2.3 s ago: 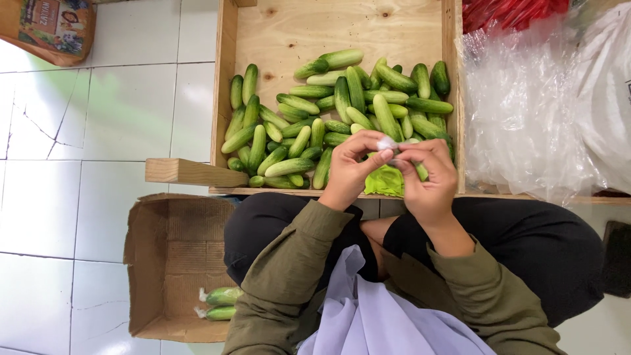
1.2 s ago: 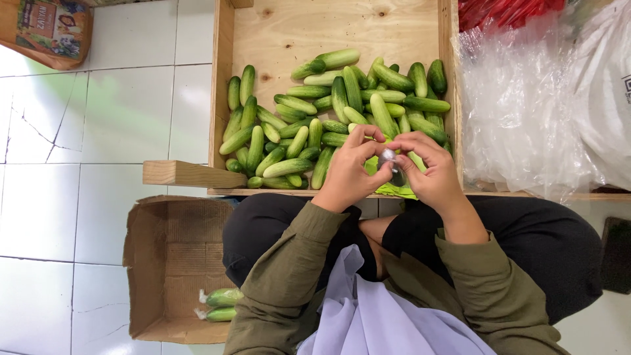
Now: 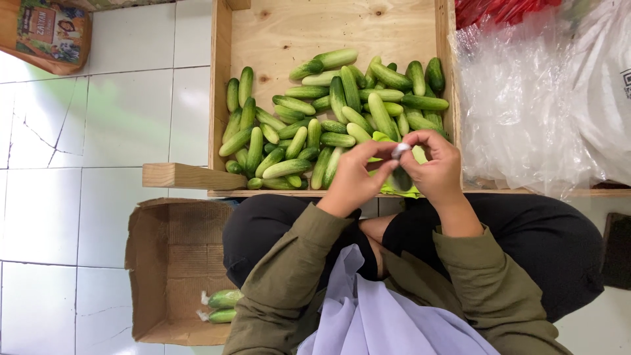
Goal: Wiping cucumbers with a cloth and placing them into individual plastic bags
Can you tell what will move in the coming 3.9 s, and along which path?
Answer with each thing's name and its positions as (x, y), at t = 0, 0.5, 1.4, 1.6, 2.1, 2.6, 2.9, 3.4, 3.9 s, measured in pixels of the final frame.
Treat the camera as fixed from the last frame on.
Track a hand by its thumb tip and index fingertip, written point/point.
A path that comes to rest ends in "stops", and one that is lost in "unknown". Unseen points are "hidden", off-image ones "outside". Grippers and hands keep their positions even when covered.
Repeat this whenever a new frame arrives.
cucumber in a knotted clear bag: (399, 174) (384, 163) (372, 182) (372, 183) (386, 181) (382, 183) (372, 156) (326, 186) (193, 282)
left hand: (398, 162)/(398, 146) (394, 161)/(396, 147) (389, 157)/(390, 150) (390, 157)/(391, 151) (412, 160)/(406, 150) (379, 140)/(395, 145) (353, 129)/(361, 122) (300, 151)/(316, 141) (188, 328)/(163, 337)
right hand: (400, 146)/(405, 146) (399, 148)/(407, 150) (397, 152)/(395, 148) (397, 149)/(397, 151) (419, 139)/(419, 147) (416, 131)/(398, 136) (406, 138)/(366, 162) (338, 206)/(344, 192) (199, 299)/(212, 280)

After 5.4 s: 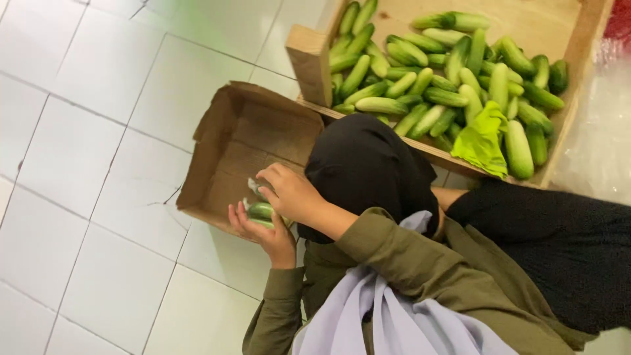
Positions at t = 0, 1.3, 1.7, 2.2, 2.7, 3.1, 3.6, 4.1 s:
cucumber in a knotted clear bag: (268, 193) (327, 173) stops
lime green cloth: (483, 140) (474, 144) (541, 121) (541, 116) (529, 155) (535, 156) (566, 162) (554, 155)
green cucumber with a pale tip: (446, 97) (458, 99) (530, 75) (549, 91) (538, 134) (542, 138) (572, 134) (562, 136)
left hand: (274, 209)/(239, 202) (456, 105)/(461, 87) (533, 73)/(522, 78) (544, 89)/(531, 97) (571, 132)/(551, 136) (567, 137)/(551, 139) (590, 144)/(578, 131) (579, 145)/(559, 137)
right hand: (262, 187)/(260, 174) (486, 144)/(491, 129) (573, 121)/(571, 111) (532, 133)/(572, 94) (559, 120)/(544, 124) (577, 122)/(556, 138) (595, 123)/(583, 116) (593, 125)/(580, 129)

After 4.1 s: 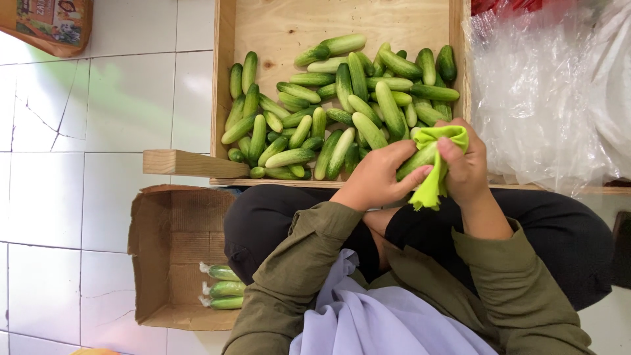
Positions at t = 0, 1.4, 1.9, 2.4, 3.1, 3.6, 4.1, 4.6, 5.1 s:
lime green cloth: (434, 166) (428, 163) (395, 191) (384, 195) (403, 177) (412, 167) (432, 162) (389, 153) (392, 149)
green cucumber with a pale tip: (418, 160) (424, 143) (399, 141) (378, 143) (410, 148) (419, 153) (419, 152) (386, 150) (387, 147)
left hand: (429, 170)/(416, 161) (414, 132)/(433, 138) (401, 132)/(415, 130) (353, 115)/(389, 131) (401, 136)/(389, 108) (417, 144)/(398, 114) (430, 151)/(409, 120) (368, 128)/(385, 108) (380, 127)/(383, 102)
right hand: (446, 136)/(440, 139) (468, 120)/(443, 137) (403, 154)/(391, 148) (393, 168)/(381, 163) (421, 145)/(400, 137) (425, 144)/(413, 140) (446, 130)/(436, 126) (391, 159)/(393, 120) (394, 152)/(385, 132)

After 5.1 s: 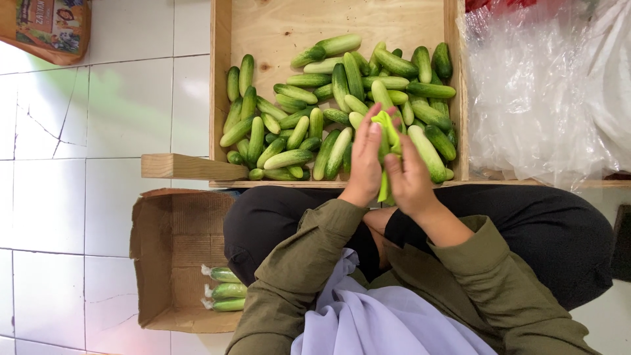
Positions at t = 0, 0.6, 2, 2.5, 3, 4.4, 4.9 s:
lime green cloth: (387, 148) (386, 176) (397, 165) (391, 181) (407, 145) (382, 188) (384, 190)
green cucumber with a pale tip: (383, 146) (374, 145) (387, 136) (373, 132) (394, 160) (367, 137) (377, 142)
left hand: (374, 127)/(378, 102) (363, 124)/(372, 108) (380, 130)/(380, 105) (384, 125)/(371, 107) (398, 137)/(405, 131) (340, 113)/(356, 108) (358, 126)/(370, 120)
right hand: (389, 151)/(380, 131) (393, 154)/(384, 147) (406, 143)/(390, 119) (401, 149)/(392, 166) (407, 145)/(409, 109) (378, 159)/(375, 136) (383, 156)/(377, 149)

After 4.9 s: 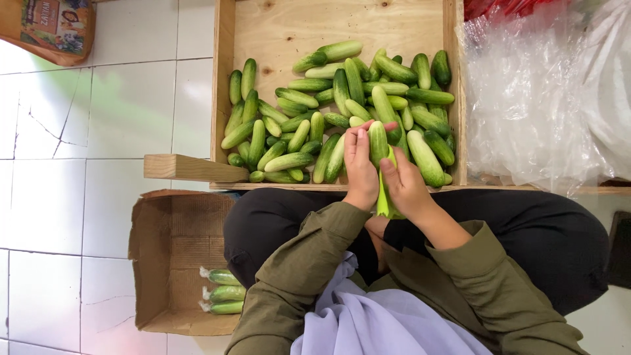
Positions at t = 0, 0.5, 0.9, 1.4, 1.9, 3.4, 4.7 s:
lime green cloth: (385, 192) (402, 185) (418, 158) (384, 167) (384, 156) (398, 165) (398, 165)
green cucumber with a pale tip: (379, 145) (418, 153) (414, 163) (377, 141) (360, 132) (488, 155) (440, 156)
small clear plastic bag: hidden hidden hidden hidden hidden (470, 123) (392, 139)
left hand: (360, 129)/(372, 124) (409, 145)/(421, 134) (405, 141)/(400, 127) (364, 133)/(371, 115) (368, 122)/(356, 119) (462, 122)/(472, 120) (393, 144)/(399, 137)
right hand: (384, 159)/(378, 152) (425, 145)/(415, 146) (457, 127)/(428, 136) (384, 157)/(391, 126) (387, 147)/(404, 129) (481, 162)/(492, 151) (421, 175)/(437, 147)

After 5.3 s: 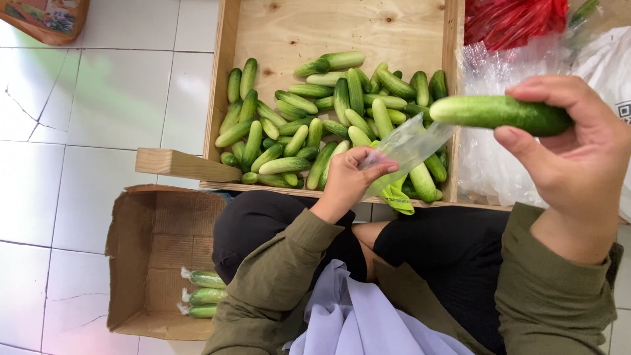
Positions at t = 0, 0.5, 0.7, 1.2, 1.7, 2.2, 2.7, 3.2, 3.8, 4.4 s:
green cucumber with a pale tip: (501, 114) (514, 136) (514, 140) (451, 149) (388, 164) (385, 175) (391, 175) (368, 158) (380, 167) (392, 178)
small clear plastic bag: (406, 150) (406, 153) (407, 152) (409, 178) (390, 187) (404, 183) (403, 168) (362, 115) (394, 122) (415, 147)
left hand: (396, 168)/(391, 165) (395, 164)/(394, 162) (396, 163)/(395, 161) (410, 187)/(409, 158) (401, 174)/(397, 164) (408, 188)/(405, 162) (418, 195)/(412, 165) (389, 156)/(380, 149) (403, 173)/(394, 161) (411, 185)/(405, 181)
right hand: (497, 124)/(520, 94) (509, 148)/(538, 114) (511, 151)/(540, 117) (454, 155)/(457, 126) (409, 177)/(416, 124) (411, 162)/(415, 166) (429, 156)/(432, 160) (402, 167)/(406, 140) (395, 159)/(395, 144) (454, 129)/(455, 116)

